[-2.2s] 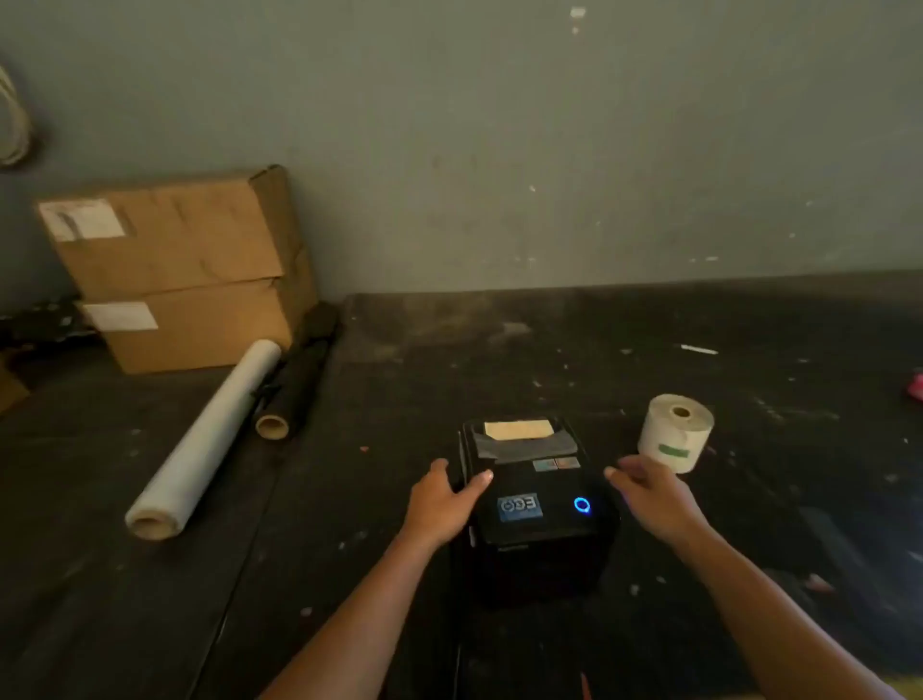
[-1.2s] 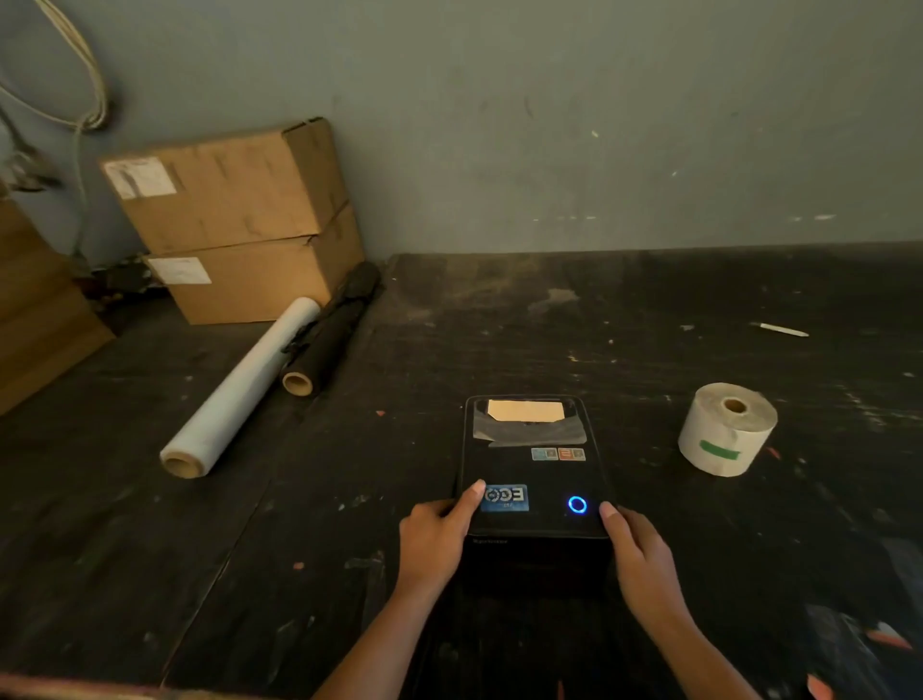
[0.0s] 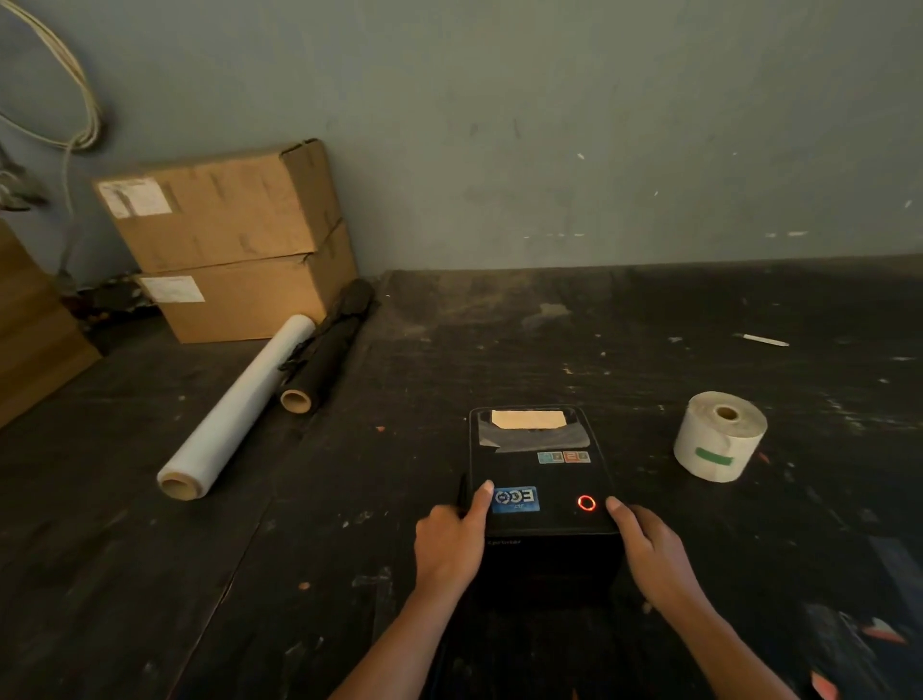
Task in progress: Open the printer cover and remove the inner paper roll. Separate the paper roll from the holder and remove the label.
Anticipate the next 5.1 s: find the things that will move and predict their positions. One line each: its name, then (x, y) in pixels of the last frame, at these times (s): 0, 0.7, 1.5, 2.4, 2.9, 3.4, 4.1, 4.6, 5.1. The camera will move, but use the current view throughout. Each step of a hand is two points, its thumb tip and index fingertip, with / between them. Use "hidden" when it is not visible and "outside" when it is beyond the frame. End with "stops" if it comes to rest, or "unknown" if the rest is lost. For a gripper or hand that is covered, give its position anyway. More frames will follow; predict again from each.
black label printer's hinged cover: (538, 471) (536, 405) (522, 361) stops
empty brown cardboard core: hidden (528, 465) (528, 465) (528, 465) (528, 465) (528, 462) (651, 499) (721, 510) (749, 523)
black roll holder spindle: hidden hidden hidden (565, 462) (565, 462) (566, 459) (711, 518) (775, 518) (792, 524)
black holder end guide: hidden hidden hidden (487, 464) (490, 463) (488, 460) (595, 474) (675, 487) (649, 517)
left hand: (488, 479)/(478, 518) (511, 382)/(500, 401) (489, 301)/(477, 344) (492, 467)/(484, 450) (494, 463)/(496, 446) (491, 455)/(498, 454) (611, 462)/(617, 472) (687, 485)/(689, 495) (664, 520)/(646, 515)
right hand: (606, 498)/(613, 517) (588, 373)/(591, 413) (566, 308)/(570, 333) (576, 476)/(590, 456) (562, 470)/(568, 443) (564, 466)/(562, 440) (701, 519)/(704, 504) (772, 513)/(754, 508) (792, 517)/(781, 512)

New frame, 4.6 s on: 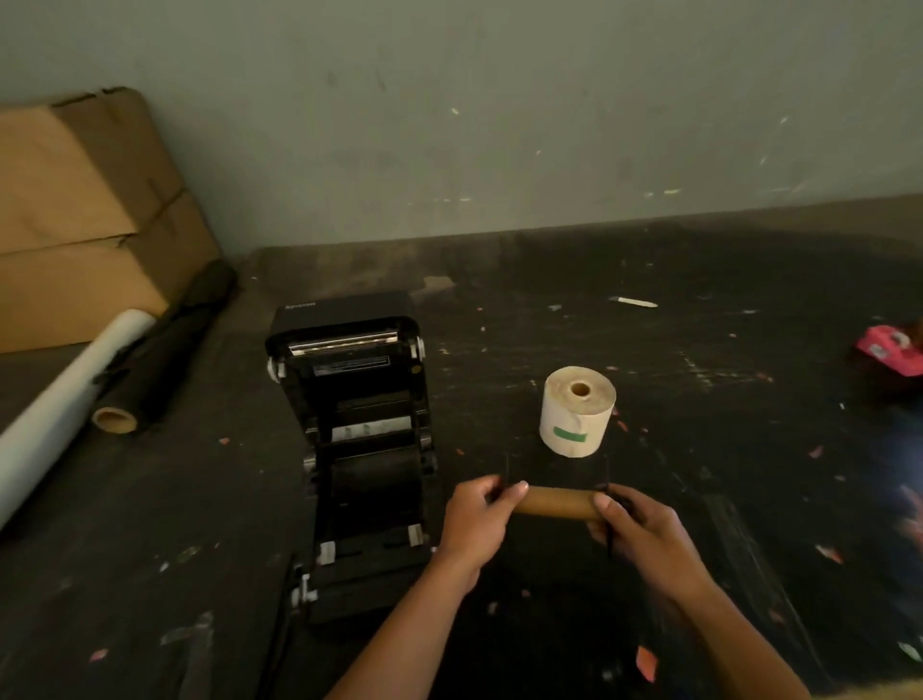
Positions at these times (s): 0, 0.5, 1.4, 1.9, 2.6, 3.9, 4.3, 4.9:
empty brown cardboard core: (555, 502) (590, 505) (593, 506) (591, 500) (557, 522) (563, 531) (570, 528) (556, 537)
black roll holder spindle: (603, 505) (628, 502) (635, 499) (643, 497) (664, 507) (626, 555) stops
black holder end guide: (506, 486) (500, 509) hidden hidden hidden hidden hidden hidden
left hand: (523, 480)/(527, 489) (514, 511)/(502, 505) (557, 498)/(564, 491) (560, 497)/(556, 487) (548, 533)/(535, 518) (578, 569)/(566, 538) (589, 523)/(575, 498) (551, 428)/(546, 419)
right hand: (599, 501)/(585, 497) (626, 495)/(619, 490) (634, 497)/(617, 491) (657, 497)/(636, 484) (703, 508)/(687, 499) (648, 530)/(645, 525) (666, 485)/(665, 486) (572, 425)/(569, 388)

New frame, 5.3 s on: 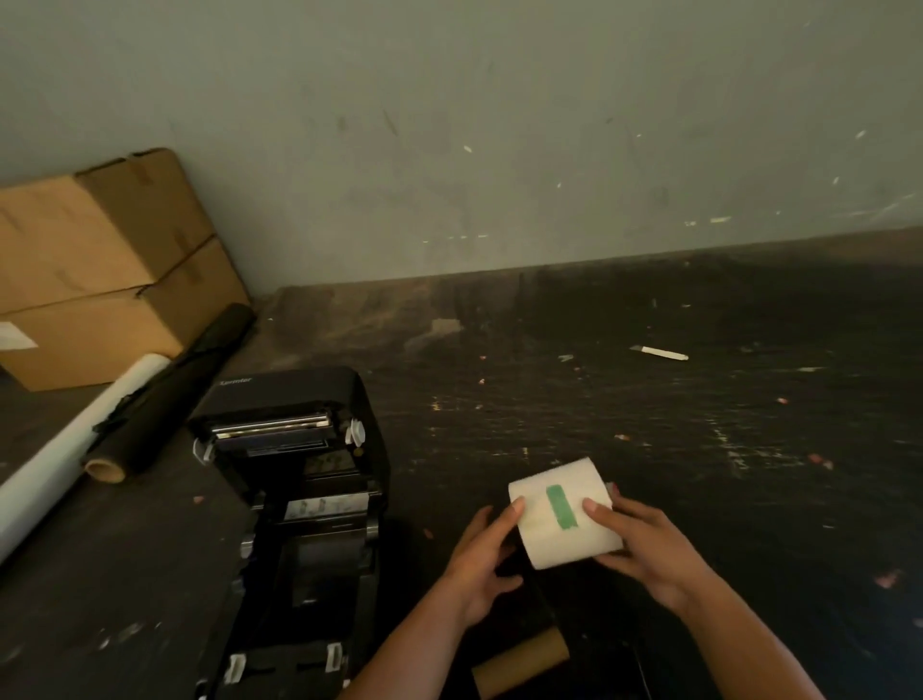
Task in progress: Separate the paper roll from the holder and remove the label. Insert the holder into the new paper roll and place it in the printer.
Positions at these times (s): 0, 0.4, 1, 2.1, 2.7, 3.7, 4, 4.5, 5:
white label paper roll: (564, 512) (559, 547) (558, 545) (563, 536) (561, 543) (530, 544) (523, 546) (542, 608) (502, 664)
green sticker strip: (561, 507) (559, 532) (559, 529) (573, 530) (571, 534) (639, 592) stops
left hand: (529, 502)/(501, 507) (550, 531)/(516, 519) (547, 528)/(516, 541) (559, 520)/(539, 520) (555, 523)/(536, 524) (516, 525)/(478, 528) (503, 534)/(473, 538) (519, 608)/(508, 597) (476, 665)/(469, 640)
right hand: (581, 509)/(590, 495) (583, 540)/(581, 540) (573, 516)/(582, 498) (569, 511)/(567, 507) (568, 505)/(565, 512) (636, 575)/(634, 560) (633, 551)/(647, 529) (580, 567)/(581, 578) (613, 613)/(611, 616)

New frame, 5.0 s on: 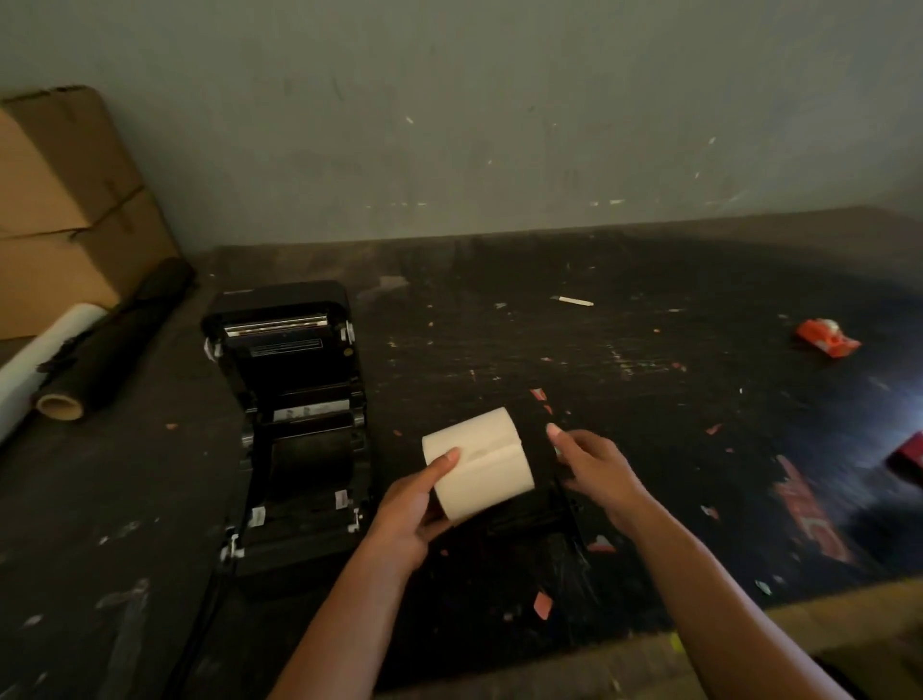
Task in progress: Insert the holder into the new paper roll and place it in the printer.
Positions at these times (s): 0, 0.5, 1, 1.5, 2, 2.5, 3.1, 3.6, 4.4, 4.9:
black roll holder spindle: (531, 521) (535, 521) (579, 442) (571, 388) (557, 359) (529, 340) (510, 374) (497, 380) (475, 390) (476, 367)
white label paper roll: (477, 463) (470, 463) (479, 451) (484, 433) (484, 421) (479, 409) (489, 416) (503, 413) (523, 379) (527, 354)
left hand: (463, 456)/(451, 464) (457, 456)/(433, 468) (463, 449)/(443, 457) (462, 437)/(451, 441) (456, 431)/(452, 435) (448, 421)/(454, 418) (465, 422)/(468, 425) (496, 421)/(469, 397) (517, 397)/(472, 356) (516, 384)/(476, 342)
right hand: (548, 428)/(545, 441) (561, 501)/(570, 511) (603, 419)/(614, 413) (602, 366)/(605, 358) (583, 337)/(593, 327) (540, 317)/(546, 295) (513, 379)/(515, 362) (509, 382)/(533, 373) (529, 369)/(549, 340) (537, 341)/(548, 317)

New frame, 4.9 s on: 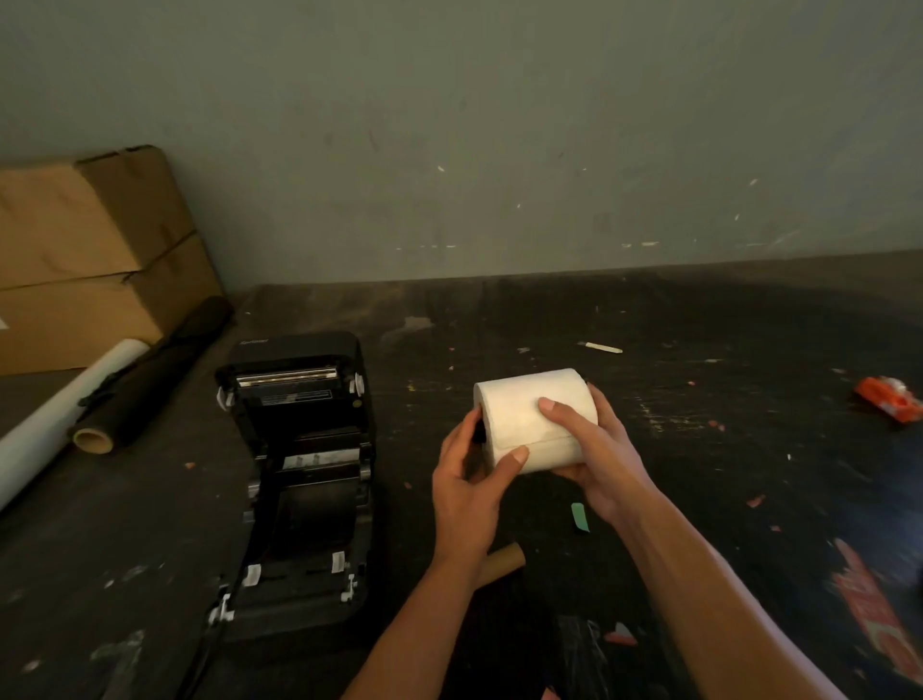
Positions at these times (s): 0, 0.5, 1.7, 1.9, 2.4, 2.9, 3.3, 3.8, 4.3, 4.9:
black roll holder spindle: (479, 432) (485, 419) (513, 457) (513, 462) (512, 474) (508, 465) (491, 449) (482, 450) (480, 452) (494, 412)
black holder end guide: hidden hidden (439, 586) (437, 583) (432, 588) (466, 479) (480, 452) (474, 447) (483, 449) (395, 461)
white label paper roll: (535, 420) (548, 416) (566, 467) (567, 472) (566, 482) (562, 471) (547, 452) (540, 452) (541, 453) (445, 438)
left hand: (522, 453)/(481, 404) (526, 448)/(462, 385) (451, 588)/(428, 558) (445, 583)/(432, 561) (438, 597)/(424, 566) (468, 481)/(461, 447) (481, 467)/(476, 421) (480, 470)/(475, 433) (483, 464)/(488, 431) (406, 421)/(417, 429)
right hand: (543, 409)/(561, 378) (559, 405)/(577, 376) (586, 457)/(585, 441) (588, 461)/(588, 447) (586, 469)/(586, 457) (580, 459)/(583, 447) (562, 442)/(562, 426) (550, 441)/(555, 427) (549, 441)/(563, 428) (444, 424)/(481, 385)

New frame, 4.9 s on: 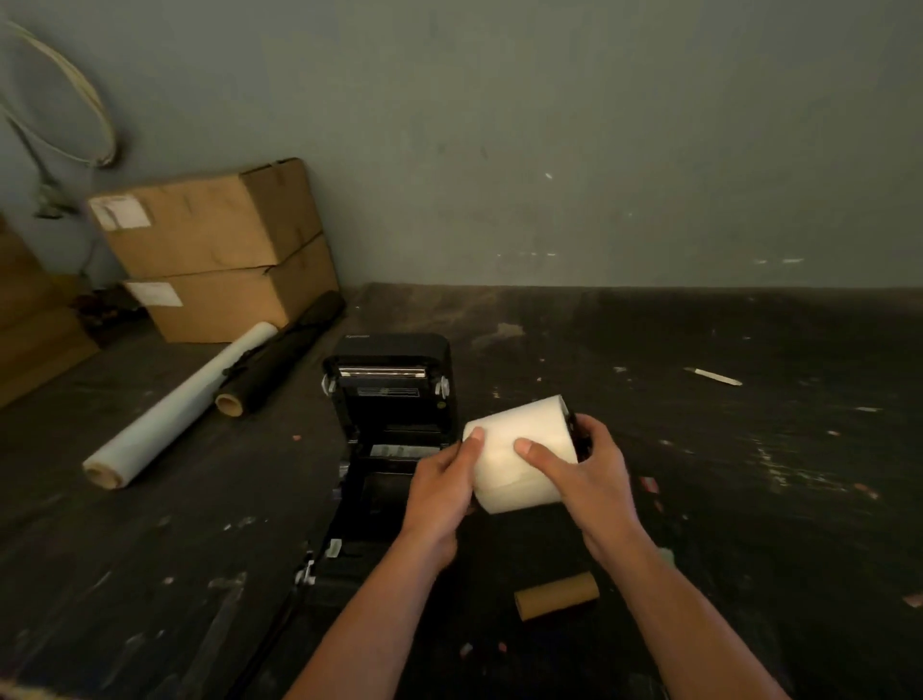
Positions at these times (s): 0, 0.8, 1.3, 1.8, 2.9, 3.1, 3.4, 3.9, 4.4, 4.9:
black roll holder spindle: (575, 436) (391, 447) (407, 467) (426, 459) (430, 486) (427, 487) (426, 489) (427, 487) (430, 490) hidden
black holder end guide: (469, 469) (288, 470) (316, 473) (343, 460) (349, 482) stops
white label paper roll: (521, 455) (342, 460) (363, 471) (386, 461) (390, 488) stops
left hand: (483, 431)/(494, 440) (303, 452)/(318, 442) (336, 462)/(347, 454) (363, 453)/(371, 442) (363, 482)/(366, 463) (363, 484)/(367, 464) (363, 483)/(366, 466) (365, 482)/(368, 462) (367, 485)/(366, 465) (362, 495)/(347, 469)
right hand: (520, 440)/(565, 404) (399, 445)/(389, 439) (415, 466)/(403, 464) (433, 460)/(421, 454) (436, 493)/(436, 479) (434, 497)/(435, 482) (431, 495)/(430, 482) (430, 491)/(428, 477) (431, 495)/(426, 483) (407, 500)/(422, 493)

